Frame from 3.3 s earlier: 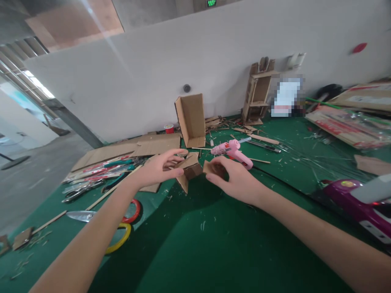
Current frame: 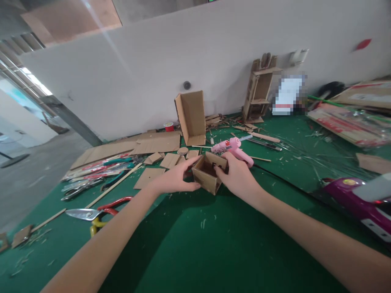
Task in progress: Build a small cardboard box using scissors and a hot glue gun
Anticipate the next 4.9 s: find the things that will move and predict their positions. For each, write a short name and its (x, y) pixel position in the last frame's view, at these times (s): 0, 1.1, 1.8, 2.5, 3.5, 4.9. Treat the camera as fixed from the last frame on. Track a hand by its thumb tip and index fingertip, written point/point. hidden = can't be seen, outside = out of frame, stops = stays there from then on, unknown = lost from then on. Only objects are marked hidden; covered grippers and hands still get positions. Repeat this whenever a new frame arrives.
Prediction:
left hand: (203, 185)/(205, 154) (201, 190)/(206, 160) (201, 191)/(207, 162) (202, 194)/(207, 164) (201, 194)/(207, 166) (199, 194)/(204, 165)

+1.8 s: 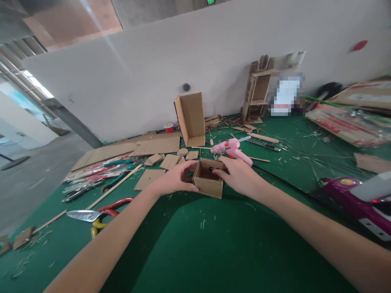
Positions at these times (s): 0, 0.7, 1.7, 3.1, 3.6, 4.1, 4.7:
cream-colored pen: (265, 138) (265, 138) (265, 138) (265, 138) (265, 138) (265, 138) (255, 133)

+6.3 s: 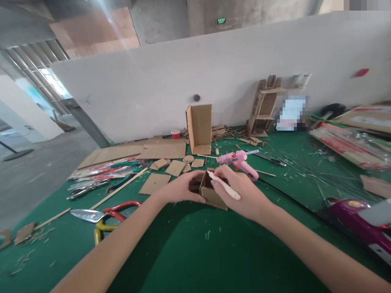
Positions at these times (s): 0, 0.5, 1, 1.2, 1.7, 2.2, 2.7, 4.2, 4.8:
small cardboard box marked F4: (213, 191) (213, 191) (213, 191) (214, 188) (181, 156) (206, 185) (213, 190) hidden (213, 196)
cream-colored pen: (225, 186) (224, 187) (225, 187) (240, 185) (224, 176) (228, 182) hidden hidden hidden
creased square cardboard piece: (175, 168) (175, 168) (175, 168) (175, 168) (175, 168) (175, 168) (175, 168) (173, 168) (214, 181)
left hand: (206, 205)/(213, 178) (207, 204)/(214, 178) (208, 204)/(214, 178) (208, 205)/(213, 177) (175, 171)/(178, 145) (196, 199)/(203, 170) (207, 205)/(212, 176) unknown
right hand: (216, 181)/(215, 182) (216, 182)/(217, 184) (218, 182)/(219, 185) (230, 177)/(231, 177) (230, 185)/(218, 179) (231, 175)/(224, 173) (225, 177)/(222, 182) (171, 169)/(172, 162) (223, 194)/(217, 184)

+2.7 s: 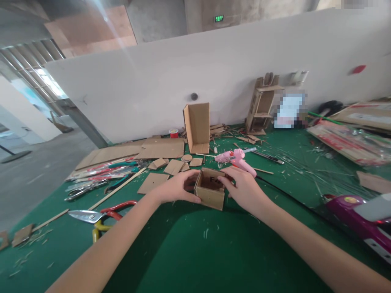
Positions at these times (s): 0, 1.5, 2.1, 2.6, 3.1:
creased square cardboard piece: (173, 167) (170, 167) (211, 180) (210, 181) (214, 169)
right hand: (221, 176)/(219, 180) (169, 168)/(170, 161) (219, 193)/(213, 183) (220, 192)/(212, 181) (224, 184)/(217, 173)

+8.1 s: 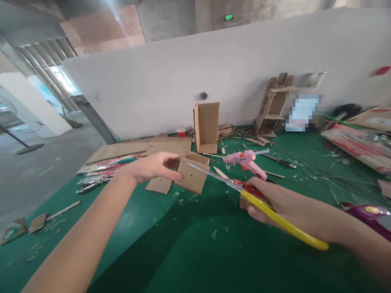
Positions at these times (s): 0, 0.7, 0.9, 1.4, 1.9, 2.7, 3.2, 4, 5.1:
small cardboard box marked F4: (192, 173) (194, 175) (194, 175) (194, 174) (196, 175) (198, 174) (198, 175) (198, 178) (177, 157)
scissors with red and yellow handles: (241, 189) (241, 191) (241, 192) (242, 193) (244, 195) (246, 197) (247, 198) (245, 198) (246, 195)
left hand: (183, 178)/(196, 162) (184, 181)/(197, 165) (184, 182)/(197, 165) (185, 182)/(199, 163) (187, 183)/(200, 164) (190, 185)/(203, 162) (191, 185)/(203, 162) (191, 188)/(205, 166) (172, 164)/(178, 148)
right hand: (245, 206)/(255, 204) (243, 206)/(251, 200) (244, 208)/(249, 202) (244, 213)/(251, 205) (243, 210)/(255, 202) (242, 211)/(258, 205) (242, 210)/(258, 206) (239, 212)/(254, 207) (243, 213)/(258, 208)

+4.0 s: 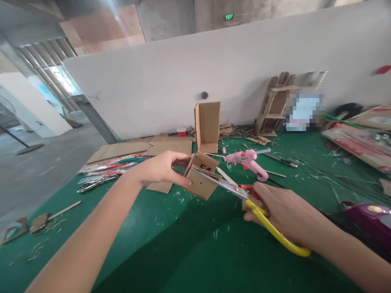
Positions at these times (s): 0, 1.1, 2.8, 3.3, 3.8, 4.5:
small cardboard box marked F4: (201, 177) (178, 156) (193, 149) (195, 153) (200, 162) (212, 176)
scissors with red and yellow handles: (247, 197) (248, 194) (226, 232) stops
left hand: (194, 187)/(208, 165) (174, 163)/(180, 148) (187, 160)/(189, 139) (188, 162)/(194, 147) (191, 171)/(198, 152) (201, 179)/(208, 160)
right hand: (242, 211)/(257, 206) (246, 212)/(260, 207) (211, 195)/(206, 194) (231, 251)/(230, 239) (256, 222)/(248, 208) (221, 176)/(220, 182)

